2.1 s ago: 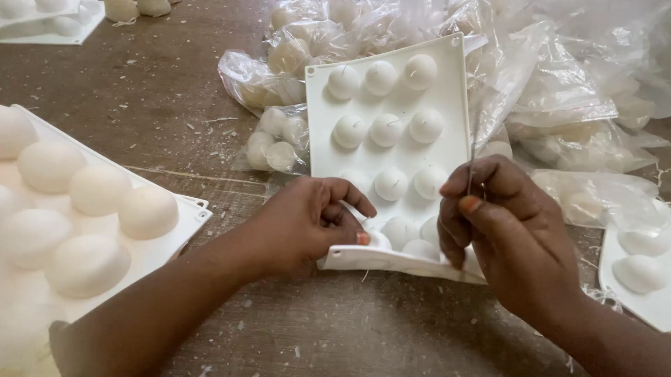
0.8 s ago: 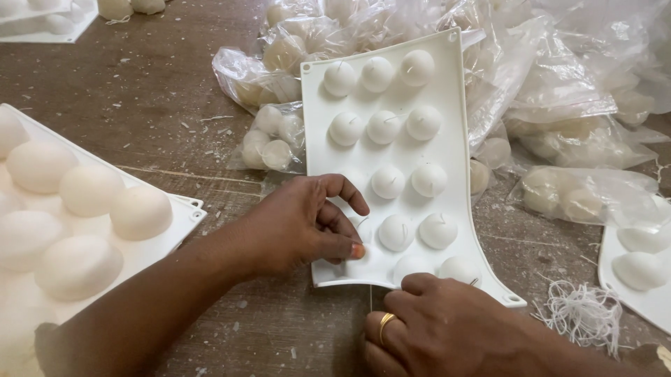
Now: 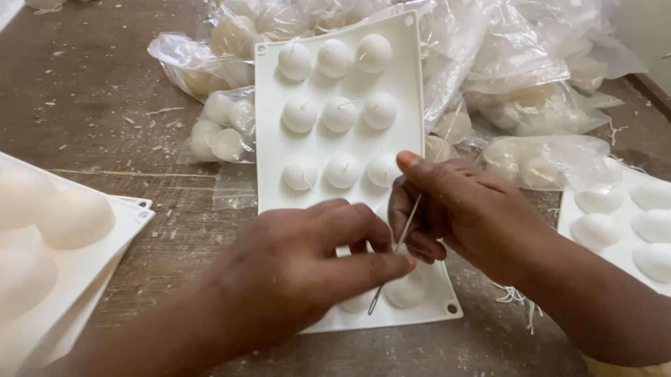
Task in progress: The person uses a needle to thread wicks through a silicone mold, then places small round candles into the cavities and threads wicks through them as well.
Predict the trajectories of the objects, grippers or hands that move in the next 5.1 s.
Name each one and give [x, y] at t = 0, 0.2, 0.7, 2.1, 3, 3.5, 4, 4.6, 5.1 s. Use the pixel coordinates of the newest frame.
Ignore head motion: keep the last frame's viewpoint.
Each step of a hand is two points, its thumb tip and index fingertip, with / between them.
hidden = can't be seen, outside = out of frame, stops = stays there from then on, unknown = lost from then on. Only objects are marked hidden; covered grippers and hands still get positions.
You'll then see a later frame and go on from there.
long metal needle: [396, 249] [411, 277] [381, 258] [420, 315] [280, 282] [275, 258] [288, 258] [316, 262] [315, 265]
white string wick: hidden hidden hidden [471, 289] [383, 244] [351, 206] [349, 203] [371, 198] [367, 207]
left hand: [386, 263]/[401, 254] [418, 329]/[419, 311] [381, 252]/[364, 249] [465, 270]/[447, 273] [363, 229]/[356, 242] [346, 196]/[343, 222] [329, 190]/[328, 207] [342, 221]/[339, 177] [345, 226]/[344, 182]
right hand: [411, 158]/[404, 232] [409, 207]/[416, 271] [504, 288]/[506, 282] [474, 283]/[477, 236] [481, 259]/[464, 237] [367, 211]/[359, 212] [367, 211]/[363, 213] [372, 195]/[375, 200] [369, 198]/[372, 205]

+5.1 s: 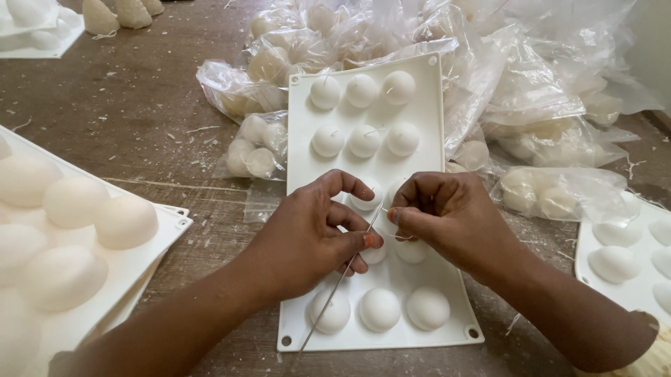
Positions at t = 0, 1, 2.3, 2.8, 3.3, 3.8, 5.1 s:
long metal needle: [342, 274] [344, 275] [330, 277] [335, 273] [397, 194] [436, 234] [447, 223]
white string wick: [390, 222] [386, 209] [392, 214] [397, 204] [466, 135] [501, 129] [541, 141]
left hand: [370, 239]/[370, 199] [373, 238]/[368, 202] [373, 243]/[368, 195] [371, 241]/[370, 192] [396, 262]/[385, 213] [396, 342]/[380, 297] [400, 326]/[391, 269]
right hand: [391, 214]/[394, 221] [390, 212]/[388, 213] [395, 216]/[381, 207] [405, 201]/[387, 201] [459, 148]/[452, 155] [486, 142]/[473, 148] [511, 153]/[499, 140]

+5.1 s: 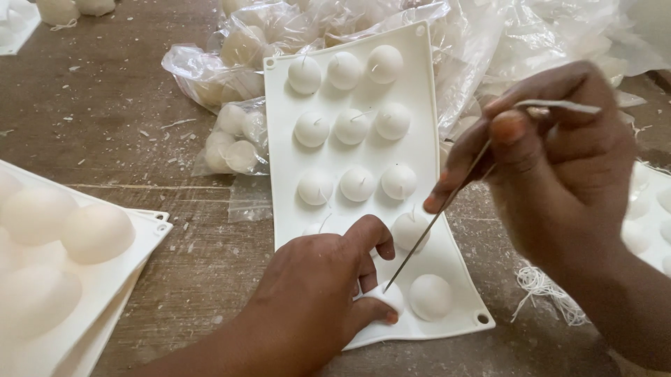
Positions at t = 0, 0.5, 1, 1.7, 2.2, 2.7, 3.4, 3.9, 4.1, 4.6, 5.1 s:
white silicone mold with round cavities: [359, 186] [360, 184] [359, 175] [354, 168] [351, 164] [347, 165] [345, 166] [344, 174] [346, 176] [347, 177] [348, 181]
long metal needle: [440, 209] [431, 223] [385, 248] [350, 200] [375, 253] [454, 342] [397, 281] [393, 296] [395, 302] [396, 308] [541, 185]
white string wick: [550, 105] [519, 166] [383, 164] [342, 158] [341, 189] [347, 206] hidden hidden hidden hidden hidden
left hand: [394, 320]/[383, 259] [399, 313]/[383, 246] [401, 273]/[365, 220] [355, 225]/[343, 165] [355, 211]/[344, 197] [343, 220]/[347, 222] [353, 258]/[354, 215] [367, 278]/[355, 233] [368, 280]/[356, 237] [367, 276]/[354, 239] [361, 292]/[356, 244]
right hand: [514, 122]/[500, 107] [476, 177]/[472, 145] [385, 186]/[376, 180] [406, 295]/[394, 276] [387, 308]/[381, 273] [407, 304]/[417, 285] [446, 300]/[464, 295] [458, 318]/[446, 304] [457, 340]/[474, 322] [455, 346]/[478, 326] [519, 225]/[495, 207]

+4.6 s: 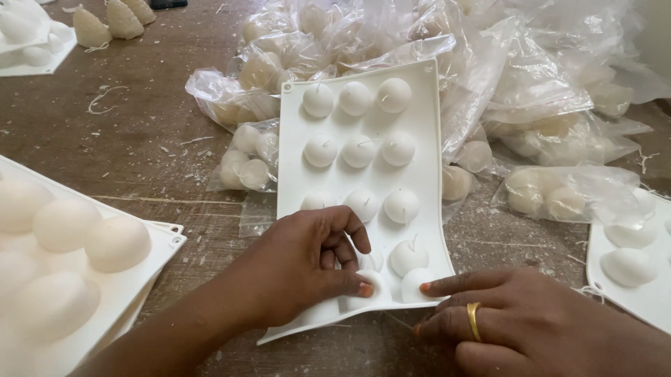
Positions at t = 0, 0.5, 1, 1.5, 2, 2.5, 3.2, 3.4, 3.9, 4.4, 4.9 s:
white silicone mold with round cavities: [361, 199] [361, 203] [369, 210] stops
long metal needle: [404, 324] [538, 213] [487, 216] [436, 244] [469, 235] [466, 251] [440, 250] [404, 237] [379, 222] [383, 220] [372, 222]
white string wick: hidden hidden hidden hidden hidden [494, 300] [484, 285] [443, 283] [391, 244] [404, 250] [420, 237]
left hand: [377, 292]/[365, 257] [370, 307]/[367, 261] [419, 311]/[405, 272] [440, 270]/[457, 257] [482, 203]/[487, 126] [499, 322]/[473, 298] [442, 296]/[434, 292] [412, 283]/[402, 280] [396, 255]/[374, 262] [397, 264]/[390, 266] [370, 241]/[383, 203]
right hand: [459, 362]/[481, 344] [518, 249]/[496, 232] [501, 197]/[466, 173] [466, 243]/[431, 207] [538, 333]/[549, 323] [502, 311]/[500, 303] [524, 297]/[532, 288] [537, 292]/[506, 262] [399, 242]/[389, 227] [412, 255]/[409, 256] [426, 241]/[429, 245]

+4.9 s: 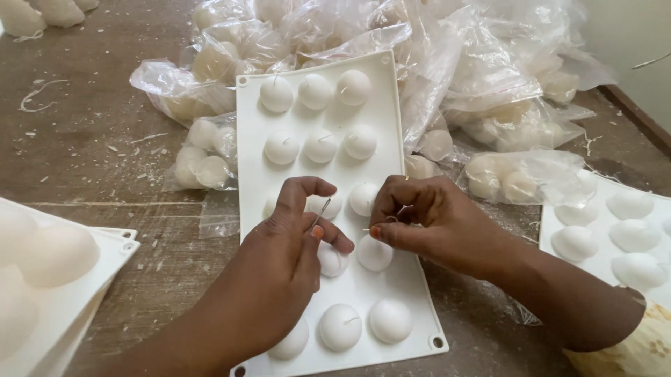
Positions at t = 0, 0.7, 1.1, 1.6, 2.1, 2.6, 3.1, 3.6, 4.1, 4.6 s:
white silicone mold with round cavities: [325, 204] [325, 204] [325, 204] [325, 204] [325, 204] [325, 204] [325, 204] [325, 204] [312, 210] [311, 209]
long metal needle: [318, 218] [325, 224] [328, 226] [327, 228] [330, 230] [336, 243] [340, 241] [364, 218] [409, 246] [409, 237]
white string wick: [369, 230] [345, 217] [342, 218] [337, 224] [338, 223] [354, 233] [360, 224] [407, 176] [465, 120] [469, 122]
left hand: [316, 237]/[329, 199] [332, 230]/[339, 242] [327, 236]/[340, 243] [331, 234]/[338, 244] [326, 243]/[341, 247] [338, 250]/[331, 267] [340, 252]/[338, 266] [356, 254]/[347, 248] [386, 365]/[359, 313] [383, 356]/[365, 306]
right hand: [374, 235]/[377, 238] [355, 225]/[349, 225] [352, 223]/[344, 224] [347, 228]/[339, 229] [351, 235]/[339, 220] [361, 215]/[353, 222] [373, 235]/[350, 206] [400, 176]/[385, 198] [448, 137]/[430, 160] [454, 133]/[431, 153]

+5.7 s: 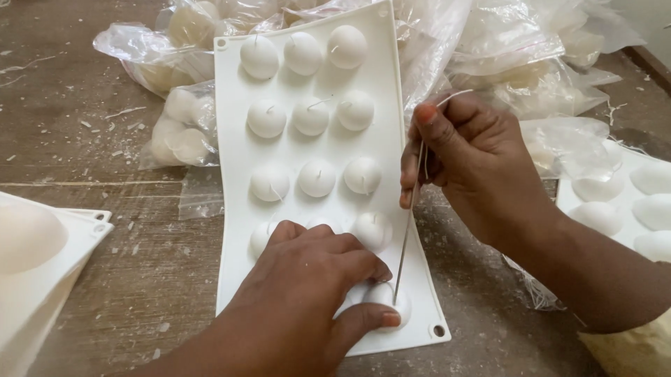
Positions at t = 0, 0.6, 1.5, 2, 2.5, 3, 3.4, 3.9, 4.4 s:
white silicone mold with round cavities: [317, 183] [318, 182] [316, 175] [307, 174] [307, 174] [309, 174] [309, 172] [313, 175] [315, 175]
long metal needle: [409, 220] [437, 227] [386, 273] [361, 248] [369, 288] [366, 308] [358, 330] [364, 353] [363, 363]
white string wick: [446, 101] [560, 136] [375, 160] [355, 183] [362, 206] [361, 259] [356, 277] [359, 293] [356, 307]
left hand: [391, 325]/[380, 291] [383, 310]/[376, 296] [372, 235]/[351, 252] [351, 220]/[346, 239] [353, 232]/[352, 240] [351, 223]/[348, 227] [353, 233]/[349, 230] [363, 236]/[352, 233] [364, 234]/[353, 233]
right hand: [432, 111]/[413, 145] [505, 152]/[468, 144] [416, 170]/[391, 139] [381, 309]/[374, 292] [399, 369]/[398, 334] [392, 374]/[368, 342] outside/[364, 362] outside/[387, 368] outside/[396, 365]

